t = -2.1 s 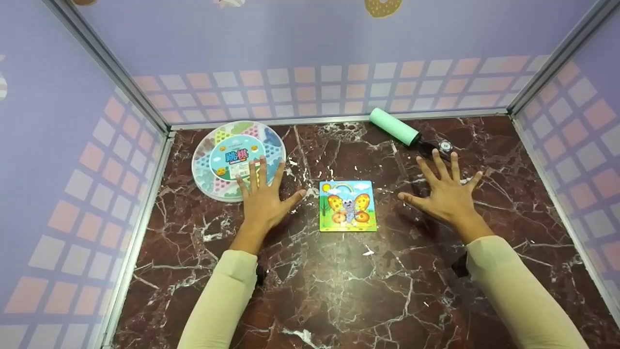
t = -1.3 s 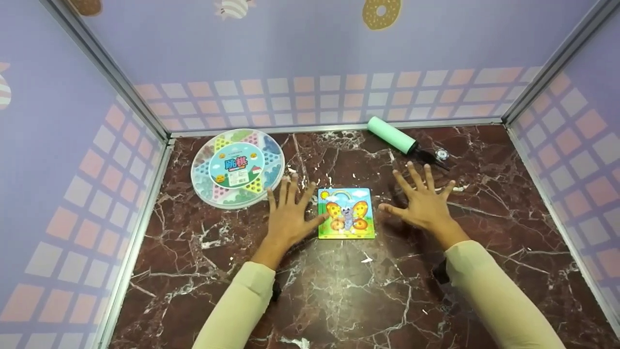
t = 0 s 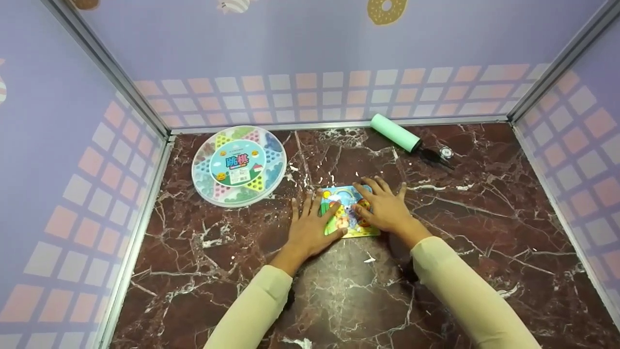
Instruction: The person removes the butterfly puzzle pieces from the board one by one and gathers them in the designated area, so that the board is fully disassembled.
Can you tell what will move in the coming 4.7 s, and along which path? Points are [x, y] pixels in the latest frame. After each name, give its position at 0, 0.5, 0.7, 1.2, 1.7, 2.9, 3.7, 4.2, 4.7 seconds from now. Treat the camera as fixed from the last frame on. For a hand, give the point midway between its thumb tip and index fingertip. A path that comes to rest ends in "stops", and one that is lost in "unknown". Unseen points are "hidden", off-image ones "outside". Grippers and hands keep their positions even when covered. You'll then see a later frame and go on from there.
right hand: [350, 190] [341, 195] [340, 194] [335, 195] [333, 196] [333, 193] [327, 193] stops

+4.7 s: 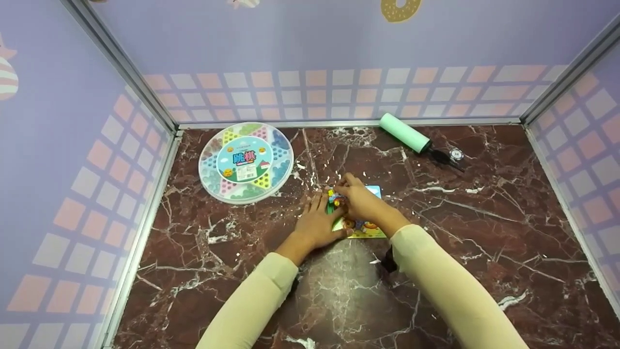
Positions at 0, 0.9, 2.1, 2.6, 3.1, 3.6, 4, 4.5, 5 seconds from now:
puzzle piece with yellow sun: [334, 196] [335, 196] [364, 198] [378, 193] [391, 194] [399, 195] stops
right hand: [333, 192] [329, 193] [355, 195] [371, 193] [386, 192] [395, 197] stops

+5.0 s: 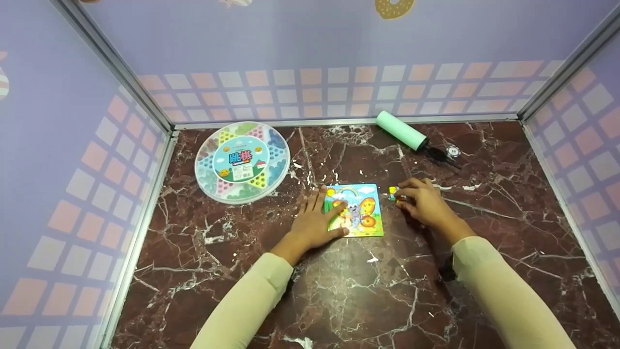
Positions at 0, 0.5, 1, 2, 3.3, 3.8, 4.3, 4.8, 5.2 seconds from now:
right hand: [391, 197] [388, 194] [372, 190] [346, 194] stops

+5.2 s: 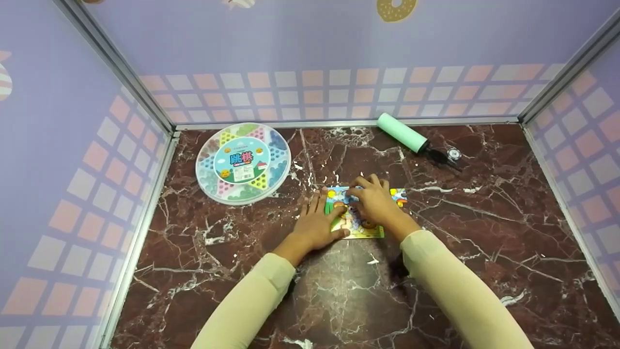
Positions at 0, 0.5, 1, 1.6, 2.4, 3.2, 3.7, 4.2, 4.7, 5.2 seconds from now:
blue puzzle piece with rainbow: [350, 196] [355, 196] [366, 195] [383, 192] [402, 187] [414, 190] stops
right hand: [343, 196] [349, 194] [360, 194] [377, 191] [399, 187] [412, 190] stops

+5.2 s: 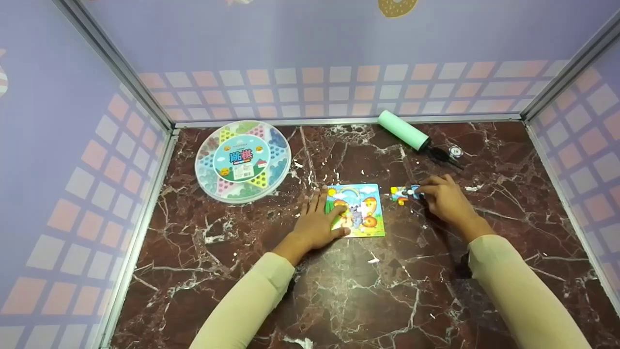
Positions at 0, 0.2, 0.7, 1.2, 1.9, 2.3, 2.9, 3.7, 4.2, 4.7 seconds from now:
right hand: [417, 189] [417, 190] [415, 188] [399, 187] [372, 192] [367, 193] stops

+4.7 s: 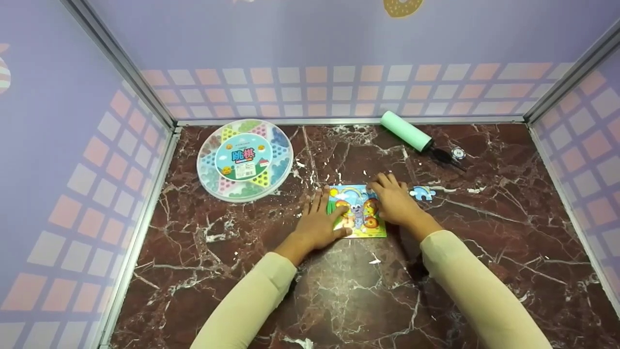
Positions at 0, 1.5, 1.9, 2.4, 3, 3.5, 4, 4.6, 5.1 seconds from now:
blue puzzle piece with cloud: [369, 194] [368, 195] [368, 195] [366, 195] [366, 196] [368, 194] [378, 195] [394, 193] [413, 190]
right hand: [366, 192] [360, 196] [358, 197] [358, 197] [355, 197] [358, 197] [368, 196] [386, 194] [405, 192]

